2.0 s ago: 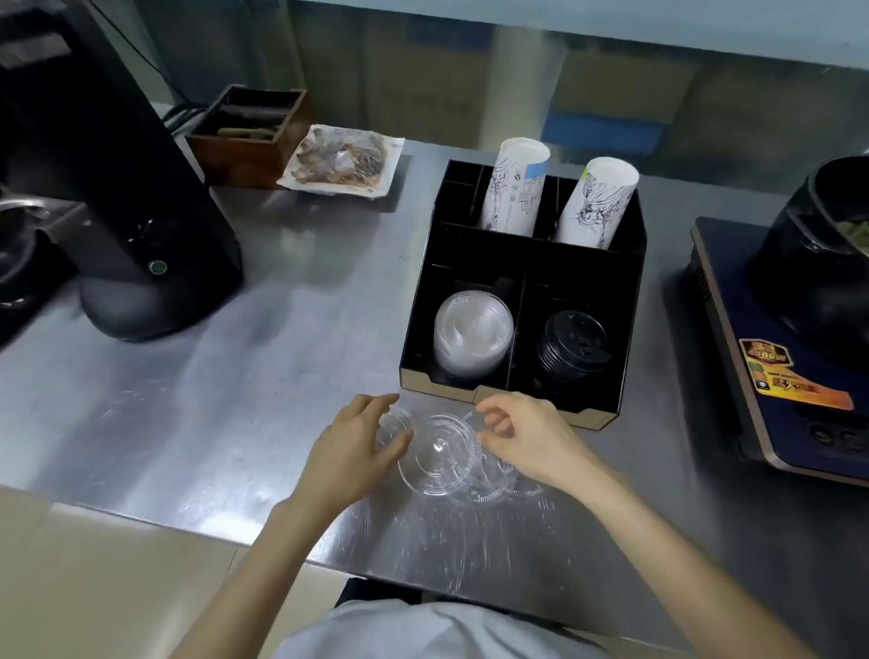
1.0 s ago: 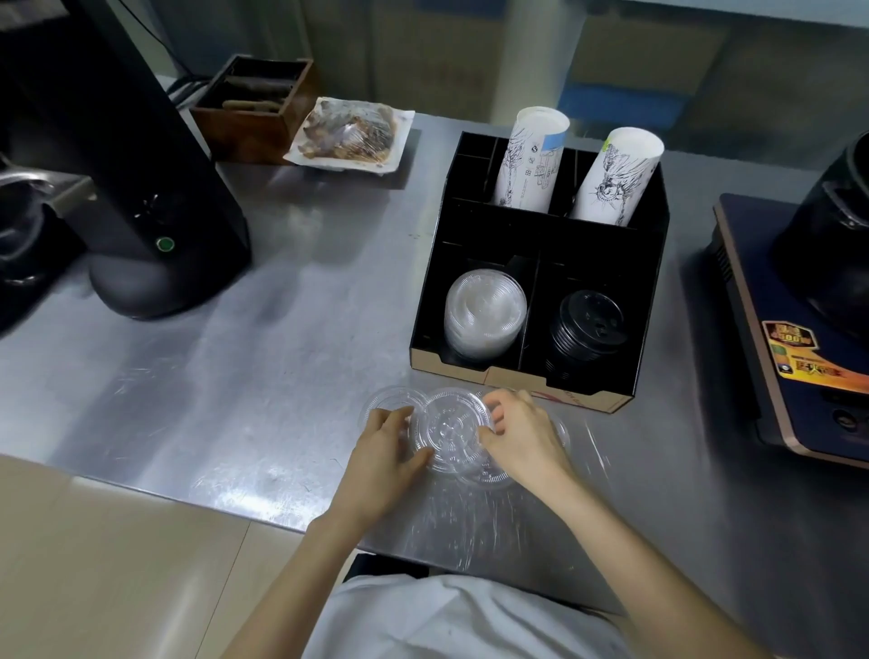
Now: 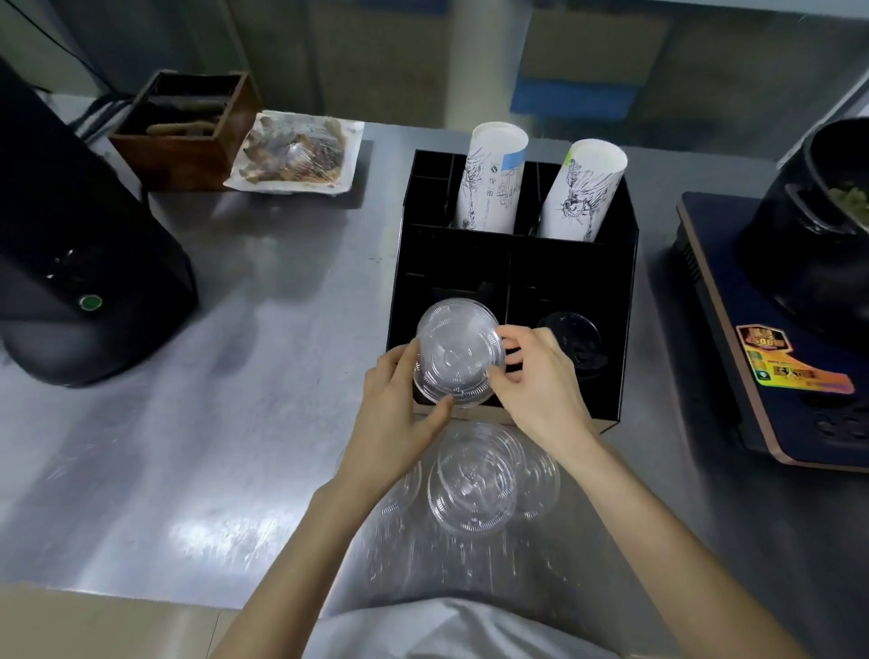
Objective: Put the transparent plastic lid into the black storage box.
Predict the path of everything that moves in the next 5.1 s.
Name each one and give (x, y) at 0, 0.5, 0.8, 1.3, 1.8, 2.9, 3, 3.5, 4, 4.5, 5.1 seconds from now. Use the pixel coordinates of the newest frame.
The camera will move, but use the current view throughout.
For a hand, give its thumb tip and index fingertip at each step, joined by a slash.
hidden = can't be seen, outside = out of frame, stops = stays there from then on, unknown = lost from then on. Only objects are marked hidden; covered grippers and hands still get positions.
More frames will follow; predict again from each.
transparent plastic lid: (458, 356) (459, 333) (460, 335) (459, 336) (460, 334) (459, 335) (459, 335) (459, 335) (459, 335) hidden hidden
transparent plastic lid: (482, 466) (482, 466) (482, 466) (482, 466) (482, 466) (485, 465) (486, 466) (484, 453) (478, 398) (459, 334) (459, 332)
left hand: (451, 391)/(422, 327) (468, 365)/(427, 305) (467, 366)/(430, 302) (465, 374)/(431, 312) (450, 374)/(427, 309) (485, 511)/(454, 427) (484, 506)/(454, 425) (484, 502)/(453, 419) (476, 448)/(466, 390) (455, 375)/(438, 329) (473, 369)/(440, 323)
right hand: (491, 359)/(491, 325) (485, 341)/(490, 311) (485, 341)/(492, 298) (477, 368)/(472, 331) (484, 377)/(478, 337) (503, 476)/(507, 437) (504, 476)/(508, 436) (515, 445)/(514, 414) (514, 388)/(510, 355) (494, 339)/(489, 314) (490, 347)/(482, 313)

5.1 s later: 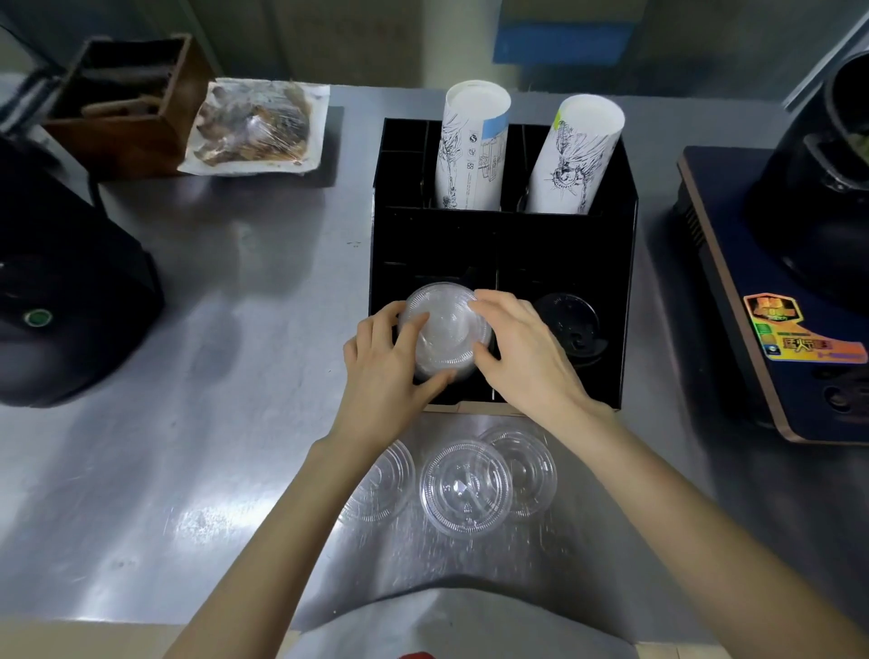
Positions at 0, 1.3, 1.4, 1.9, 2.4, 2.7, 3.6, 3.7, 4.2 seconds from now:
transparent plastic lid: (466, 488) (466, 488) (466, 488) (468, 488) (473, 479) (473, 441) (447, 329) stops
left hand: (462, 367)/(424, 317) (447, 434)/(435, 387) (454, 462)/(441, 413) (475, 539)/(442, 448) (486, 536)/(450, 431) (485, 497)/(446, 404) (444, 373)/(415, 305) (444, 373)/(415, 308) (449, 374)/(415, 318)
right hand: (479, 341)/(469, 302) (505, 423)/(494, 393) (503, 440)/(496, 410) (501, 476)/(497, 446) (511, 464)/(504, 441) (511, 424)/(499, 398) (478, 334)/(478, 296) (477, 336)/(476, 298) (474, 343)/(474, 298)

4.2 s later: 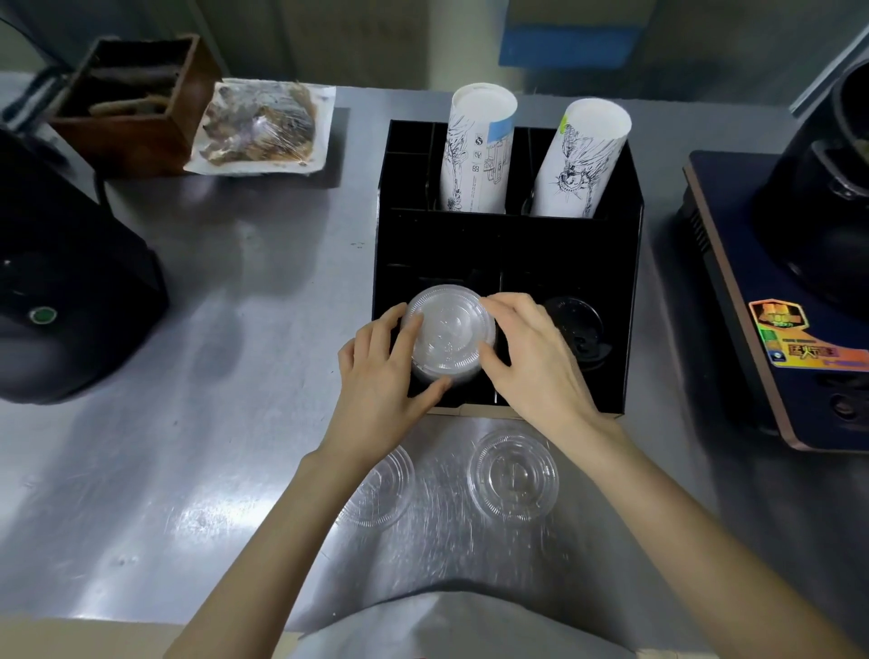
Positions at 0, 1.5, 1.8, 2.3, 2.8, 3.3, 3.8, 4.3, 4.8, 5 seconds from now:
transparent plastic lid: (513, 477) (513, 477) (513, 477) (513, 476) (503, 456) (465, 364) (449, 327) stops
left hand: (452, 377)/(419, 320) (479, 463)/(480, 413) (502, 505)/(489, 431) (501, 511)/(487, 435) (495, 509)/(481, 435) (450, 417)/(443, 361) (437, 372)/(427, 322) (443, 367)/(426, 319) (425, 374)/(408, 319) (401, 395)/(380, 340)
right hand: (477, 346)/(478, 301) (541, 463)/(533, 427) (552, 479)/(555, 443) (540, 476)/(545, 449) (536, 435)/(530, 414) (512, 370)/(495, 331) (486, 340)/(481, 299) (481, 352)/(478, 312) (475, 359)/(467, 319) (449, 377)/(435, 344)

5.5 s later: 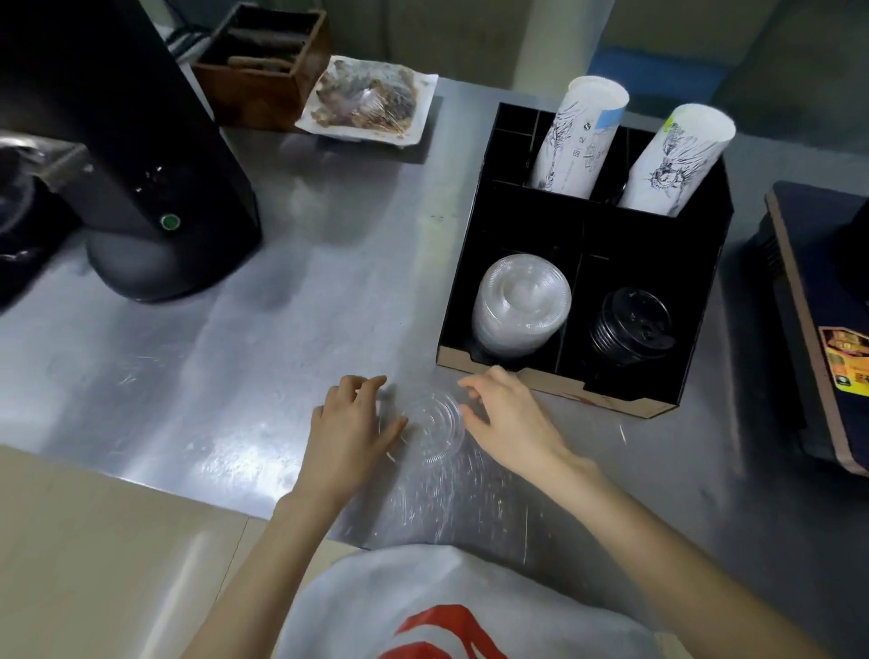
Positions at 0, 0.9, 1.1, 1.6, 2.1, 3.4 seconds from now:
transparent plastic lid: (424, 425) (433, 417) (449, 405) (505, 330) (530, 290) (529, 292)
left hand: (403, 414)/(383, 377) (409, 424)/(398, 397) (417, 405)/(411, 379) (469, 334)/(466, 304) (506, 312)/(489, 253) (514, 329)/(503, 265)
right hand: (462, 403)/(461, 379) (463, 407)/(467, 397) (482, 394)/(483, 381) (542, 330)/(546, 298) (560, 296)/(569, 251) (535, 323)/(553, 275)

